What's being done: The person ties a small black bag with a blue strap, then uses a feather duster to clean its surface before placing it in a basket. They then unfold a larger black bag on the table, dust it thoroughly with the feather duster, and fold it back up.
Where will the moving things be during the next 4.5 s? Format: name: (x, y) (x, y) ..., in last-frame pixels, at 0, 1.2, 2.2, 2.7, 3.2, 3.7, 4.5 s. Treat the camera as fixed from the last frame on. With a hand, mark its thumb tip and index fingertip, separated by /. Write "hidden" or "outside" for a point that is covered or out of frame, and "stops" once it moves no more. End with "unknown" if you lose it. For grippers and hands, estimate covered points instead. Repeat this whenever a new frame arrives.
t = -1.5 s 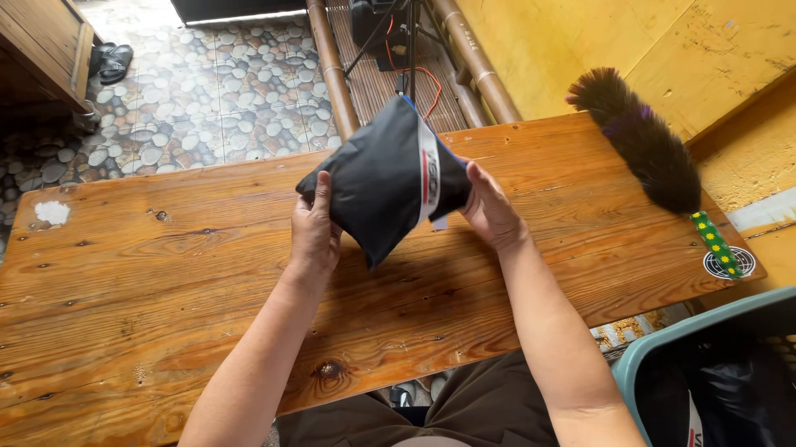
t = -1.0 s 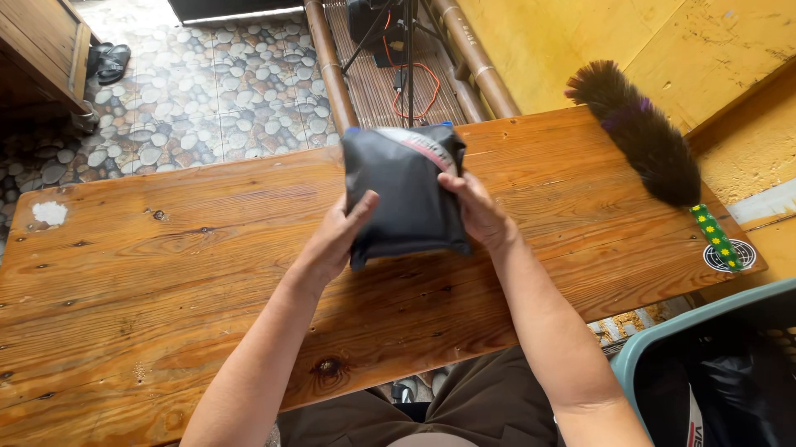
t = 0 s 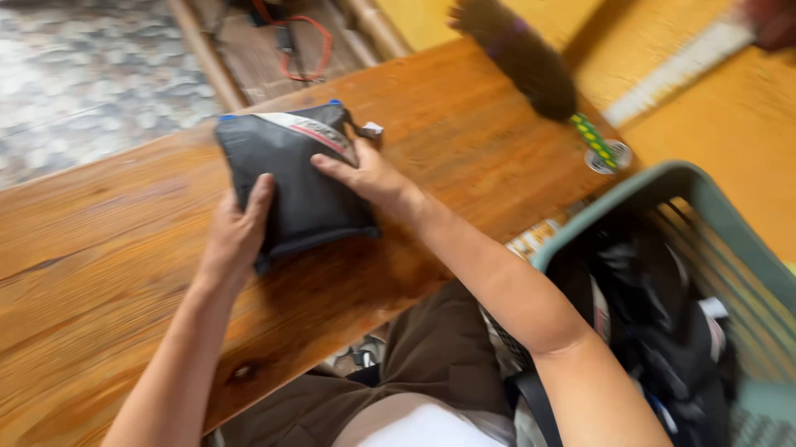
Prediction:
small black pouch with blue zipper: (298, 180) (729, 358) outside outside outside hidden hidden
left hand: (267, 168)/(273, 181) (735, 345)/(684, 310) outside/(651, 409) outside/(692, 428) (693, 432)/(692, 409) (216, 295)/(224, 260) (23, 377)/outside
right hand: (292, 154)/(313, 143) (776, 375)/(759, 374) outside outside (684, 438)/(710, 419) (382, 249)/(377, 217) (176, 280)/(153, 240)

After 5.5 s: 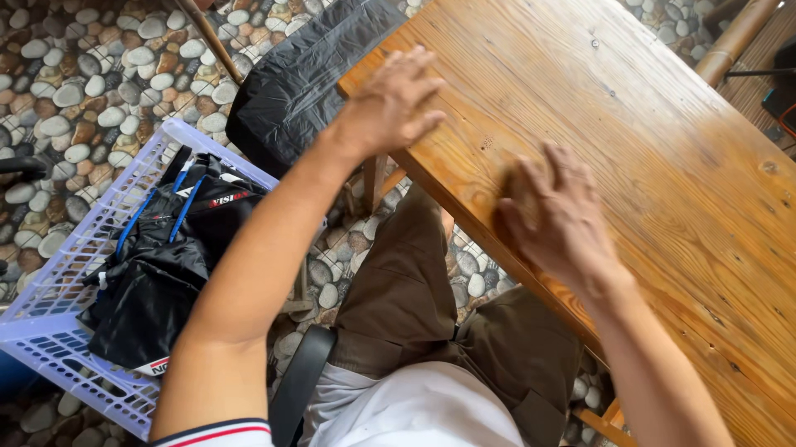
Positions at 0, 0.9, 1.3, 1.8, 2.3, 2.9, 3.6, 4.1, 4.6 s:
large black waterproof bag: (305, 87) (330, 67) (337, 68) (319, 56) (296, 26) (275, 56) (39, 78) (437, 46) (688, 175)
left hand: (445, 121)/(445, 86) (291, 134)/(288, 134) (292, 129)/(285, 133) (277, 107)/(277, 125) (261, 36)/(257, 57) (199, 63)/(206, 61) unknown
right hand: (502, 203)/(518, 157) (326, 148)/(340, 160) (321, 145)/(345, 166) (313, 119)/(316, 126) (295, 79)/(294, 81) (339, 107)/(332, 115) (259, 9)/outside (656, 116)/(652, 117) outside

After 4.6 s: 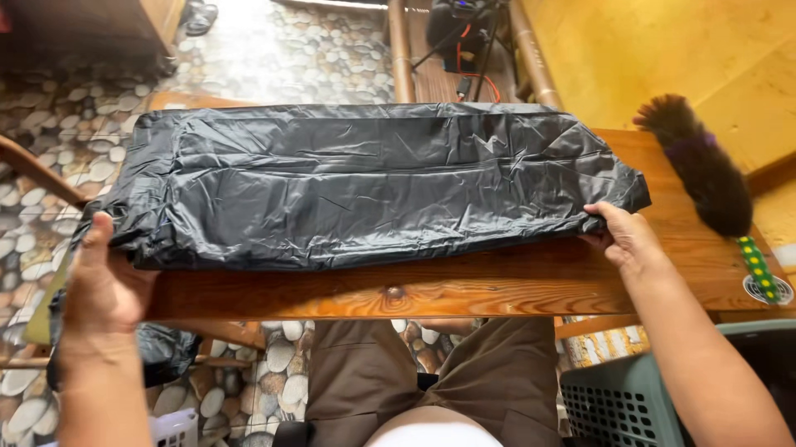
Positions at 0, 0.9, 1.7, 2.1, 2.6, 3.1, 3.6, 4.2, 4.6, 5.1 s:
feather duster with green handle: (711, 184) (711, 184) (710, 151) (399, 198) (673, 185) (509, 189) (336, 199) (444, 184) (716, 182) (710, 174)
large black waterproof bag: (373, 184) (460, 174) (455, 167) stops
left hand: (113, 216)/(122, 215) (273, 170)/(294, 131) (342, 144)/(316, 111) (340, 123)/(348, 102) (353, 150)/(335, 126) (297, 100)/(289, 92) (242, 75)/(250, 81) (312, 139)/(294, 117) (314, 141)/(299, 120) (325, 136)/(283, 100)
right hand: (585, 205)/(593, 207) (654, 224)/(656, 202) (707, 209)/(715, 214) (496, 283)/(481, 239) (651, 245)/(654, 237) (484, 255)/(482, 258) (370, 270)/(367, 241) (509, 243)/(499, 220) (722, 235)/(734, 225) (735, 227)/(753, 209)

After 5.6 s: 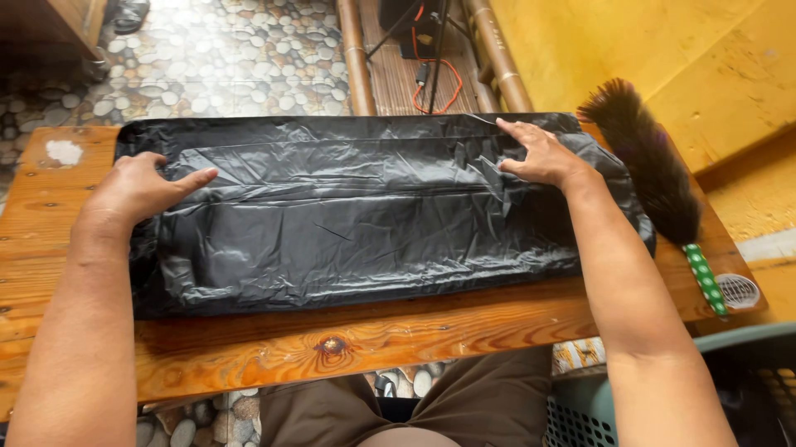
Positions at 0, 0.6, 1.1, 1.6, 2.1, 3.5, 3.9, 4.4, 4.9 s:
feather duster with green handle: (654, 176) (654, 176) (654, 176) (654, 176) (654, 176) (620, 154) (340, 215) (303, 222) (569, 178)
large black waterproof bag: (379, 211) (379, 211) (373, 199) (366, 202) (363, 217) (349, 210) stops
left hand: (215, 172)/(156, 154) (228, 175)/(190, 122) (251, 176)/(226, 142) (216, 207)/(204, 194) (268, 311)/(240, 243) (356, 294)/(337, 243) (353, 295)/(333, 259) (359, 292)/(339, 258) (354, 295)/(336, 245)
right hand: (501, 166)/(497, 121) (457, 153)/(465, 136) (480, 160)/(488, 134) (535, 176)/(539, 162) (546, 261)/(513, 228) (605, 241)/(618, 233) (414, 297)/(400, 257) (371, 309)/(355, 264) (574, 277)/(578, 240)

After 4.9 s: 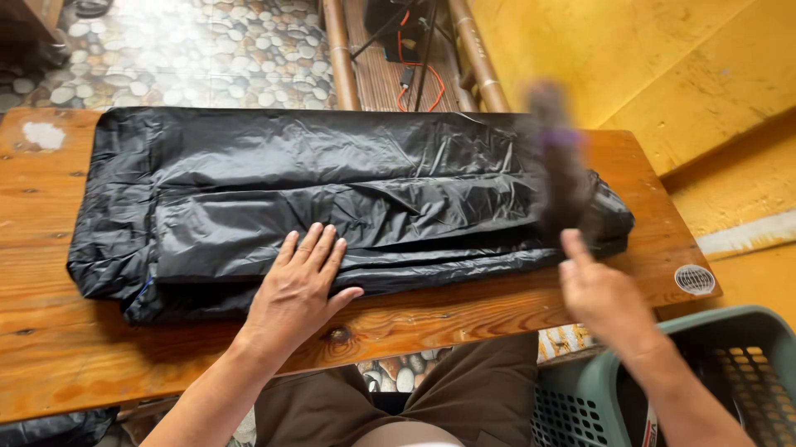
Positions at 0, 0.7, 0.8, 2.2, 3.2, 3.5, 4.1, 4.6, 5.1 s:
feather duster with green handle: (561, 180) (375, 255) (405, 207) (410, 211) (635, 171) (644, 160) (639, 168) stops
large black waterproof bag: (342, 205) (342, 205) (342, 205) (342, 205) (342, 205) (342, 205) (385, 200) stops
left hand: (361, 289)/(342, 240) (360, 294)/(338, 239) (361, 294)/(337, 240) (360, 291)/(332, 243) (356, 281)/(334, 236) (341, 267)/(336, 223) (310, 221)/(325, 196) (300, 157)/(291, 124) (319, 192)/(313, 173)
right hand: (566, 271)/(568, 237) (478, 317)/(454, 281) (469, 289)/(452, 250) (464, 306)/(453, 269) (632, 234)/(641, 219) (630, 204)/(632, 170) (549, 220)/(542, 183) (542, 161)/(564, 125) (498, 206)/(497, 183)

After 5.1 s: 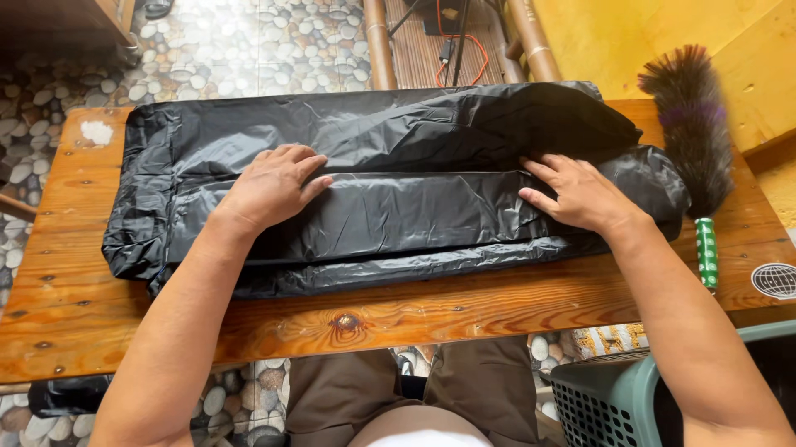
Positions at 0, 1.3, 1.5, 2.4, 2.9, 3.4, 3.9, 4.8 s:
feather duster with green handle: (694, 149) (694, 149) (694, 149) (694, 149) (694, 149) (682, 157) (382, 228) (683, 173)
large black waterproof bag: (392, 192) (379, 188) stops
left hand: (328, 180)/(325, 161) (203, 168)/(163, 139) (184, 139)/(140, 126) (265, 168)/(252, 143) (244, 161)/(225, 131) (195, 204)/(135, 170) (202, 201)/(153, 184) (203, 210)/(154, 189)
right hand: (521, 192)/(525, 166) (574, 164)/(576, 136) (578, 123)/(604, 99) (521, 140)/(522, 118) (681, 156)/(716, 138) (695, 213)/(703, 210) (424, 304)/(424, 274) (693, 236)/(700, 212)

